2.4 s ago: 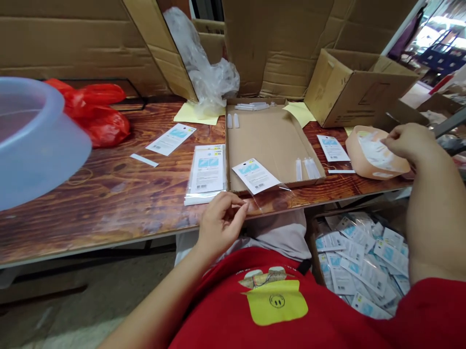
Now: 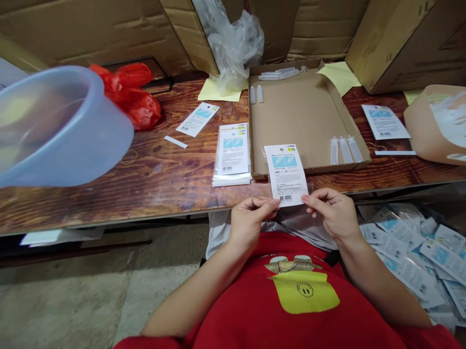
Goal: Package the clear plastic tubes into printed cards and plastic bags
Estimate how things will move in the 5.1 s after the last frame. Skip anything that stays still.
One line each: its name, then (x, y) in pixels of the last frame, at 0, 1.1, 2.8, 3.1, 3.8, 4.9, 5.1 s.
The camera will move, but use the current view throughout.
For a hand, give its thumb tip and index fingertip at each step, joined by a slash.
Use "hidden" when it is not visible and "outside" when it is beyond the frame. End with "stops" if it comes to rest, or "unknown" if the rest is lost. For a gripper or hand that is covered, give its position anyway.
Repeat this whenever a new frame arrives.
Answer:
clear plastic bag with printed card: (286, 174) (299, 179) (349, 217) (372, 239) (403, 267) stops
clear plastic bag with printed card: (385, 123) (385, 123) (385, 123) (385, 123) (386, 118) (269, 149) (273, 150)
white adhesive backing strip: (395, 153) (395, 153) (395, 153) (395, 153) (381, 142) hidden hidden
left hand: (281, 201)/(268, 208) (286, 196)/(278, 168) (335, 229)/(318, 219) (351, 219)/(344, 195) (322, 210)/(314, 210) (277, 167)/(274, 176) (278, 176)/(278, 182)
right hand: (302, 196)/(308, 200) (309, 193)/(302, 174) (337, 208)/(339, 219) unknown

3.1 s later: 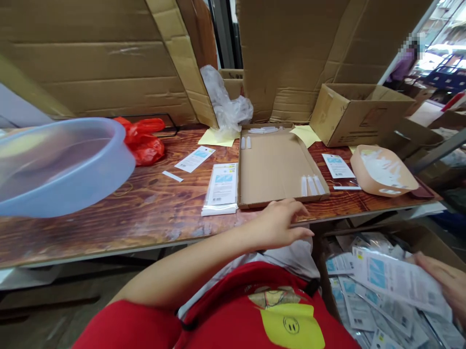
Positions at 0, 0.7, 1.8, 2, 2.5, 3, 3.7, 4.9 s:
clear plastic bag with printed card: (332, 255) (373, 291) stops
clear plastic bag with printed card: (338, 167) (337, 164) (251, 185) (254, 186) (262, 186) (262, 185) (260, 187) (263, 204)
white adhesive backing strip: (347, 188) (337, 180) hidden hidden (277, 209) (386, 158) hidden hidden
left hand: (314, 239)/(310, 220) (292, 231)/(287, 233) (258, 199)/(256, 206) (260, 205)/(259, 210) (270, 201)/(271, 206) (262, 200)/(261, 211) (250, 206)/(255, 205) (261, 225)/(251, 237)

